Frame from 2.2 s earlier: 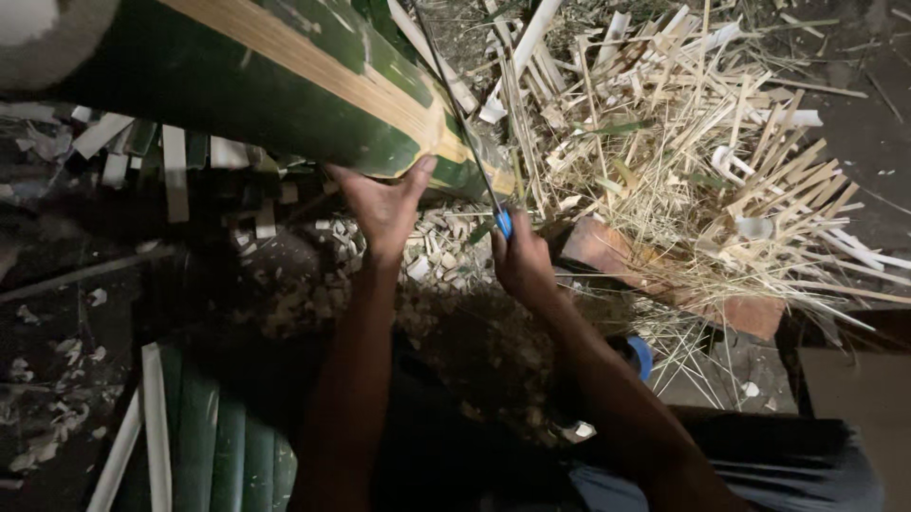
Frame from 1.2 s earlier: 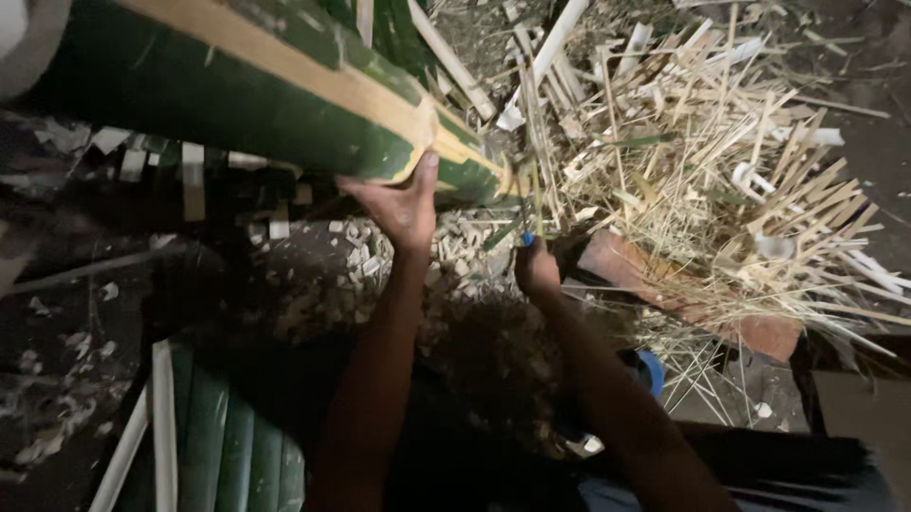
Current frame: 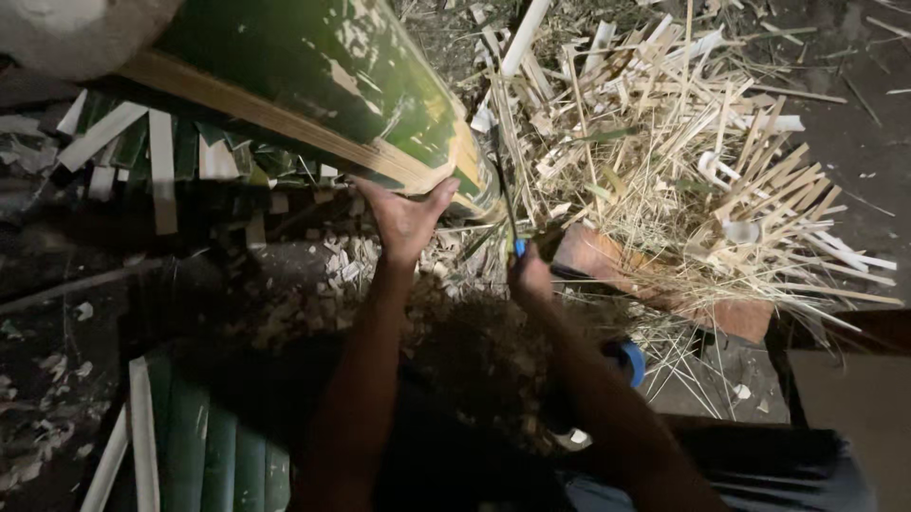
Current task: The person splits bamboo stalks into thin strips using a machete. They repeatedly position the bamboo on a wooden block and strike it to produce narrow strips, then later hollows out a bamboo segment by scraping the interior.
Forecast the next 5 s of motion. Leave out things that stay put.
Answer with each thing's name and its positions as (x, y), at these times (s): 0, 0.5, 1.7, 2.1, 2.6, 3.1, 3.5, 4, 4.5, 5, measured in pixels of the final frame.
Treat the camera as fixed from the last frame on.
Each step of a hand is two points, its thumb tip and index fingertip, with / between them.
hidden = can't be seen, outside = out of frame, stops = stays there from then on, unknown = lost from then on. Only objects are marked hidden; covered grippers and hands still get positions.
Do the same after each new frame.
thick green bamboo stalk: (373, 111) (361, 117) (313, 104) (311, 117) (343, 110) (308, 126) (339, 108) (341, 114) (391, 131) (306, 110)
machete with blue handle: (504, 178) (529, 214) (485, 164) (494, 172) (488, 156) (525, 201) (454, 128) (456, 129) (525, 212) (513, 209)
left hand: (450, 187)/(353, 152) (438, 183)/(339, 163) (414, 152)/(317, 158) (400, 182)/(327, 154) (419, 197)/(358, 142) (397, 177)/(304, 162) (405, 185)/(329, 127) (403, 195)/(342, 133) (404, 193)/(413, 171) (387, 171)/(325, 137)
right hand: (509, 245)/(523, 236) (528, 264)/(539, 261) (493, 249)/(505, 240) (509, 246)/(521, 238) (504, 236)/(518, 224) (525, 268)/(539, 263) (495, 243)/(510, 232) (512, 234)/(525, 226) (520, 227)/(495, 231) (499, 213)/(480, 215)

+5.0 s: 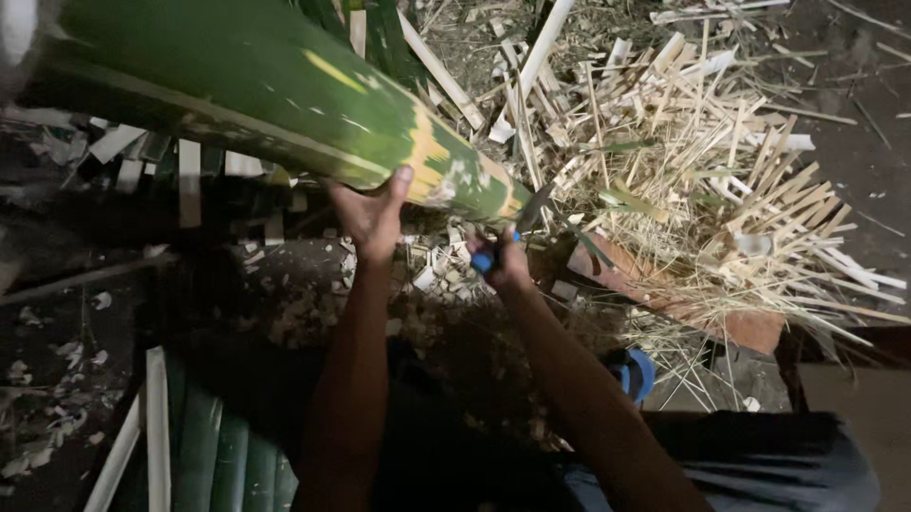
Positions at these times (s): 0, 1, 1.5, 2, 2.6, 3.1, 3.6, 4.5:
thick green bamboo stalk: (335, 114) (344, 106) (323, 123) (321, 131) (328, 123) (329, 117) (358, 120) (338, 109)
machete with blue handle: (524, 219) (493, 160) (489, 174) (515, 210) (444, 165) (527, 221) (513, 188) (463, 163)
left hand: (408, 176)/(351, 141) (419, 154)/(334, 138) (413, 159)/(323, 153) (409, 170)/(323, 158) (414, 164)/(326, 151) (421, 162)/(317, 158) (441, 180)/(345, 154) (418, 172)/(338, 144)
right hand: (510, 222)/(491, 223) (494, 243)/(505, 233) (495, 254)/(514, 233) (513, 258)/(527, 247) (484, 257)/(496, 244) (515, 265)/(528, 257) (516, 253)/(529, 240) (505, 256)/(519, 238)

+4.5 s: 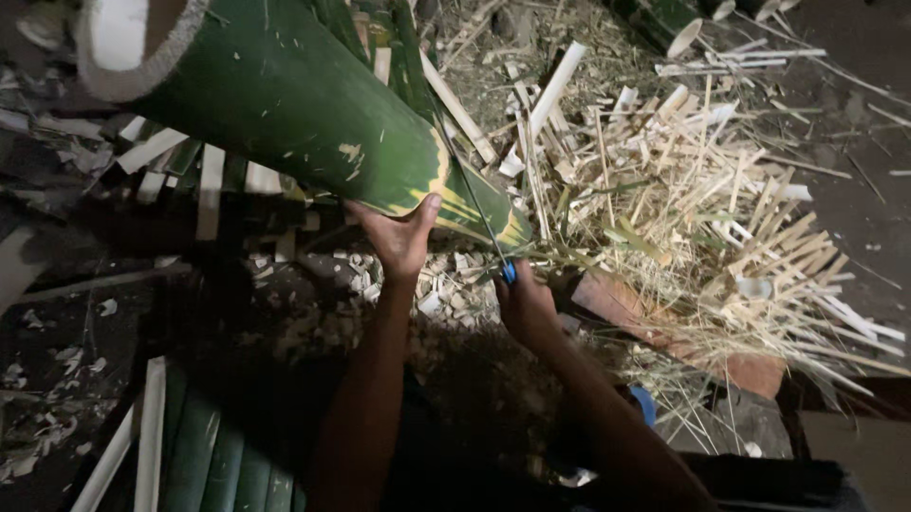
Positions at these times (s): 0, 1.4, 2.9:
thick green bamboo stalk: (359, 137) (380, 130) (513, 53)
machete with blue handle: (470, 192) (511, 207) outside
left hand: (431, 199)/(356, 169) (437, 202)/(376, 153) (538, 134)/(414, 28)
right hand: (507, 283)/(521, 266) (527, 282)/(537, 275) (617, 105)/(602, 84)

